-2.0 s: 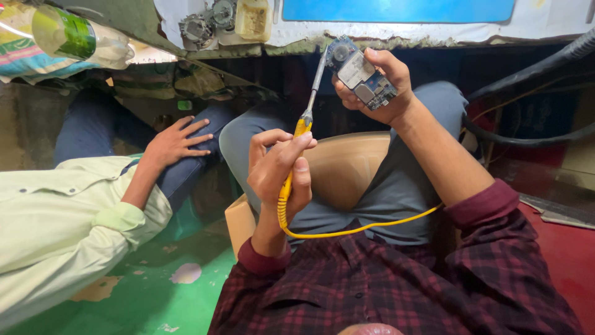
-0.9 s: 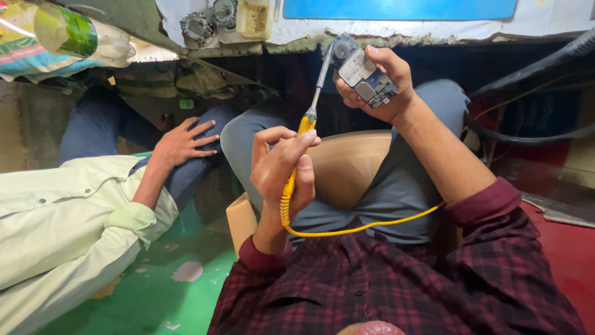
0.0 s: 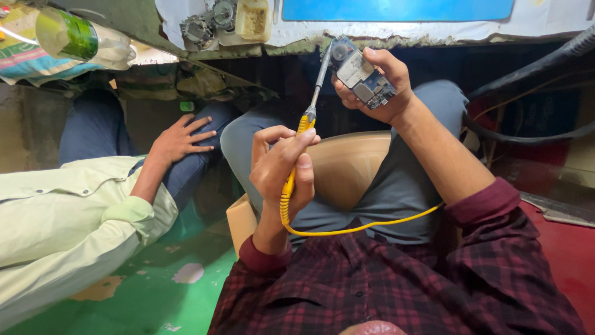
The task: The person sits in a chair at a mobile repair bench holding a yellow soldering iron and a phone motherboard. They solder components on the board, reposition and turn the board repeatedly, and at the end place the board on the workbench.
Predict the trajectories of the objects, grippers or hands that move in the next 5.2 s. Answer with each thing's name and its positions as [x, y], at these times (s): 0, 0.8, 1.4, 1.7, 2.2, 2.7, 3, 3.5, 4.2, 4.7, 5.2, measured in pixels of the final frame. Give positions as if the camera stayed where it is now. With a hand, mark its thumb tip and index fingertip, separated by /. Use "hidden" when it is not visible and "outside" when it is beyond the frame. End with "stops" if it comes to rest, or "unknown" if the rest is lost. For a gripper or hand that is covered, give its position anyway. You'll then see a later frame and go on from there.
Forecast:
yellow soldering iron: [307, 122] [305, 120] [277, 108] [251, 79] [254, 70] [252, 70] [247, 108] [273, 129] [291, 145] [296, 109] [311, 123]
blue phone motherboard: [360, 73] [360, 73] [359, 72] [360, 72] [362, 72] [363, 72] [360, 72] [366, 75] [366, 85] [367, 92] [371, 93]
left hand: [305, 153]/[312, 132] [302, 151]/[309, 129] [283, 139]/[285, 118] [261, 93]/[253, 73] [260, 82]/[254, 62] [257, 87]/[251, 67] [242, 140]/[235, 109] [253, 151]/[263, 128] [293, 195]/[291, 154] [291, 138]/[300, 117] [303, 145]/[312, 128]
right hand: [370, 49]/[337, 64] [370, 49]/[337, 65] [371, 48]/[338, 64] [374, 47]/[339, 62] [376, 50]/[343, 66] [376, 49]/[342, 64] [374, 48]/[341, 63] [378, 46]/[344, 60] [381, 55]/[346, 74] [385, 71]/[353, 79] [392, 74]/[358, 83]

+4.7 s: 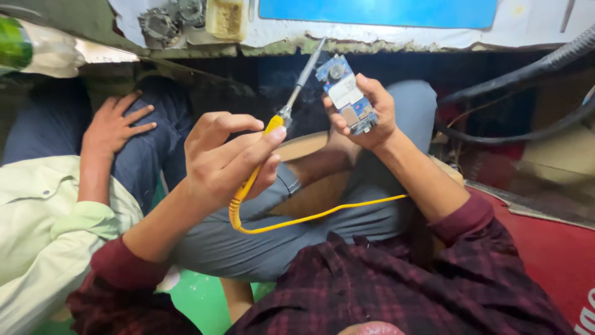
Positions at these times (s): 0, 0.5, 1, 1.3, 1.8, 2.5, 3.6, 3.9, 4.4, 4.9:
yellow soldering iron: [278, 122] [294, 136] [304, 134] [306, 135] [310, 139] [311, 137] stops
blue phone motherboard: [346, 94] [350, 95] [342, 96] [339, 91] [326, 86] stops
left hand: [273, 152]/[282, 132] [285, 160]/[296, 143] [298, 158]/[308, 140] [302, 159]/[308, 141] [307, 162]/[314, 144] [309, 162]/[314, 142] [312, 160]/[317, 139] stops
right hand: [364, 73]/[332, 80] [371, 76]/[337, 84] [362, 80]/[329, 91] [363, 81]/[332, 77] [345, 90]/[328, 66] [350, 84]/[333, 61] stops

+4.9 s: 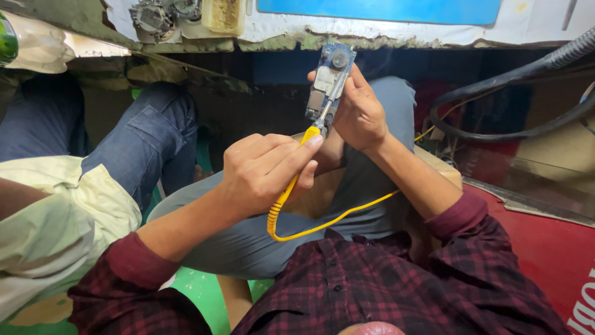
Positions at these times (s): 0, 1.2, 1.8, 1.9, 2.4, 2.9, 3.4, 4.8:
left hand: [311, 158]/[319, 138] [317, 162]/[320, 140] [318, 164]/[321, 142] [318, 164]/[321, 142] [324, 169]/[326, 145] [324, 173]/[326, 149] [325, 171]/[327, 146] [321, 164]/[316, 138]

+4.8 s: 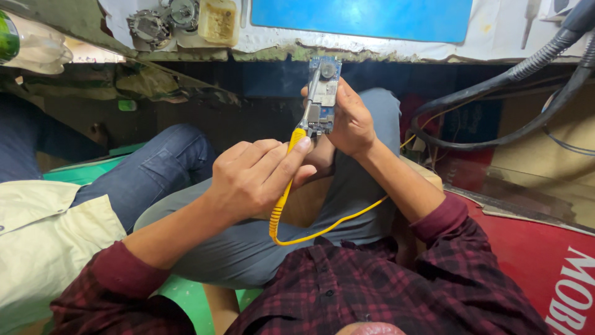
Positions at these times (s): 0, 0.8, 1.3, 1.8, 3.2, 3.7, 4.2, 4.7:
yellow soldering iron: [299, 135] [296, 131] [289, 127] [288, 128] stops
left hand: [311, 166]/[307, 140] [304, 163]/[300, 136] [296, 159]/[293, 134] [293, 158]/[291, 134] [285, 155]/[288, 135] stops
right hand: [343, 86]/[319, 76] [347, 85]/[319, 84] [353, 81]/[321, 89] [352, 81]/[322, 85] stops

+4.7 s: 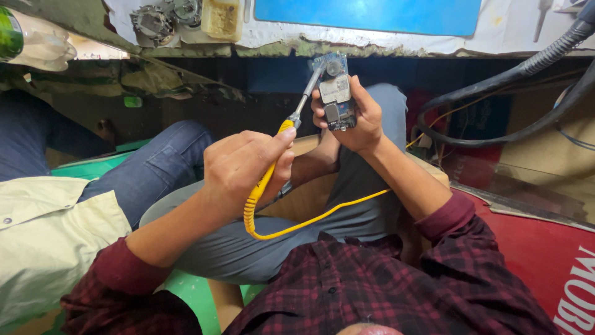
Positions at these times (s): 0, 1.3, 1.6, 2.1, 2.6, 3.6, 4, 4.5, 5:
yellow soldering iron: [288, 126] [287, 127] [287, 127] [284, 123] [281, 121] [303, 131] [306, 145] [308, 185] [304, 191]
left hand: [288, 152]/[292, 132] [286, 153]/[291, 133] [287, 153]/[291, 133] [286, 151]/[287, 130] [284, 150]/[284, 127] [283, 161]/[314, 146] [291, 164]/[317, 159] [302, 187]/[317, 194] [309, 193]/[314, 200]

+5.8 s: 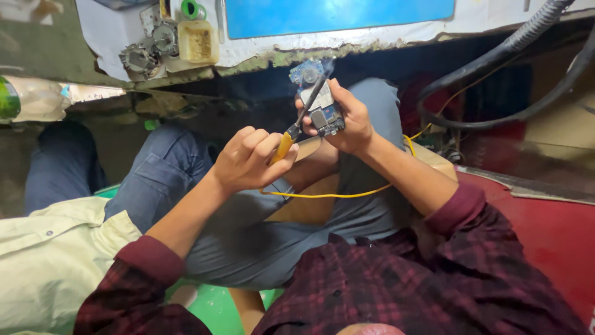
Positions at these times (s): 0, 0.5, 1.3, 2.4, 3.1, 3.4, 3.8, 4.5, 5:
yellow soldering iron: [288, 139] [282, 134] [269, 142] [266, 137] [267, 136] [263, 133] [252, 126] [249, 146] [260, 164]
left hand: [283, 147]/[295, 148] [278, 142]/[297, 142] [268, 164]/[268, 146] [262, 157]/[260, 137] [263, 157]/[262, 135] [261, 154]/[260, 134] [260, 149]/[249, 138] [252, 167]/[240, 159] [259, 188]/[251, 175]
right hand: [337, 78]/[306, 88] [328, 86]/[298, 99] [336, 80]/[308, 87] [338, 80]/[308, 86] [337, 81]/[308, 86] [338, 80]/[307, 87] [339, 76]/[309, 82] [369, 67]/[307, 82] [372, 68]/[310, 87]

